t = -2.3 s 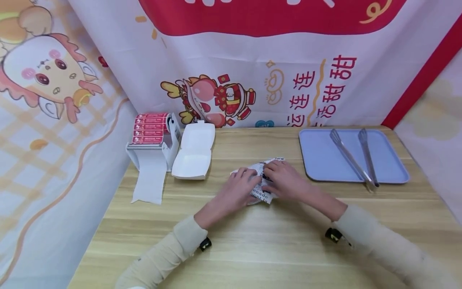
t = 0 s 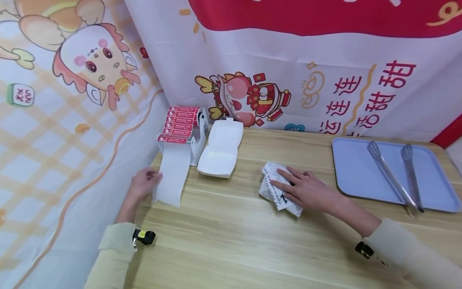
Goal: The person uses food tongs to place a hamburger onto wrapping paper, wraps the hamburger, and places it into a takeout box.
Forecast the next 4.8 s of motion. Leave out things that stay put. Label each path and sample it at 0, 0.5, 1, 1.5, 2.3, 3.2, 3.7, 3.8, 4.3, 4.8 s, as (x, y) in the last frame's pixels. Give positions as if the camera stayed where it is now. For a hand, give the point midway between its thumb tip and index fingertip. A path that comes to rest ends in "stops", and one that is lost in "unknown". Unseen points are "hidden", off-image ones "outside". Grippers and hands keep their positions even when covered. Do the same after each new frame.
red sticker label: (174, 140) (174, 140) (171, 138) (206, 164) (279, 202) (276, 198) stops
left hand: (157, 171) (157, 142) (154, 134) (189, 156) (264, 193) (264, 193) (266, 195) (265, 195) (262, 194) (260, 187)

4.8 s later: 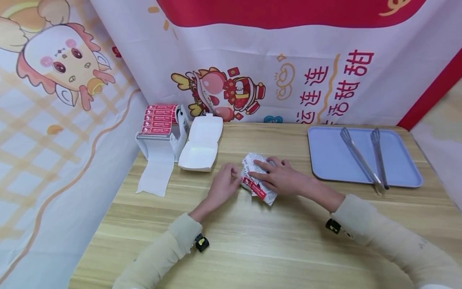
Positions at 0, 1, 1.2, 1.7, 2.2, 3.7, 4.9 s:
hamburger wrapped in newsprint-pattern paper: (259, 178) (259, 178) (259, 178) (261, 178) (264, 185) (285, 198) (265, 172)
white and red clamshell takeout box: (201, 147) (201, 147) (201, 147) (201, 147) (201, 147) (213, 156) (260, 163)
red sticker label: (254, 189) (263, 192) (263, 192) (263, 191) (263, 197) (276, 213) (261, 188)
left hand: (239, 178) (261, 191) (260, 191) (254, 196) (203, 174) (192, 168) (237, 181)
right hand: (251, 179) (252, 178) (252, 176) (255, 174) (262, 176) (277, 192) (257, 165)

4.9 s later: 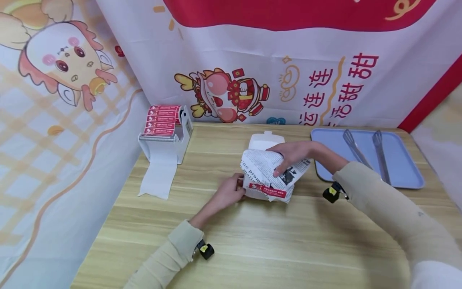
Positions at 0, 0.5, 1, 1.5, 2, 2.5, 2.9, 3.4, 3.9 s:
hamburger wrapped in newsprint-pattern paper: (271, 173) (265, 178) (268, 177) (264, 176) (264, 175) (261, 177) (261, 180) (263, 180) (275, 179)
left hand: (242, 183) (242, 184) (243, 185) (242, 185) (241, 186) (245, 186) (244, 186) (246, 185) (267, 172)
right hand: (263, 167) (259, 172) (263, 168) (261, 166) (260, 166) (255, 172) (254, 178) (257, 171) (293, 138)

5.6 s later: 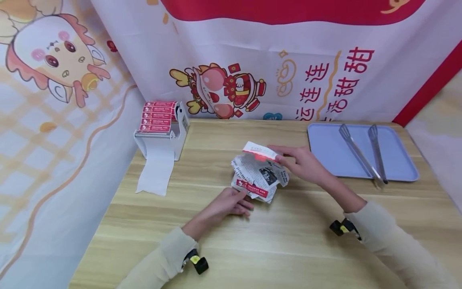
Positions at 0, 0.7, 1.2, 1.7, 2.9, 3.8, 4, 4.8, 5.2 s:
left hand: (245, 196) (253, 190) (253, 192) (251, 192) (252, 189) stops
right hand: (267, 153) (249, 176) (246, 181) (244, 177) (242, 170) (245, 180) stops

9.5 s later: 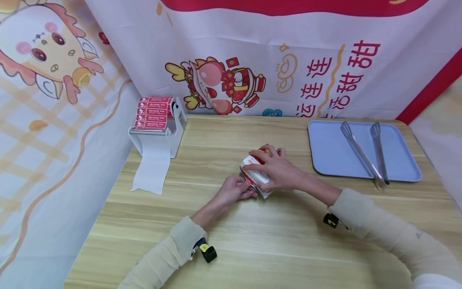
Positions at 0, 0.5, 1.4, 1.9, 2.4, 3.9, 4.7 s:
white and red clamshell takeout box: (259, 171) (259, 172) (260, 171) (260, 171) (261, 171) (262, 172) (269, 170)
left hand: (249, 184) (247, 186) (250, 183) (250, 184) (252, 185) (250, 183) (258, 171)
right hand: (246, 177) (246, 179) (244, 180) (244, 178) (246, 179) (247, 180) (267, 176)

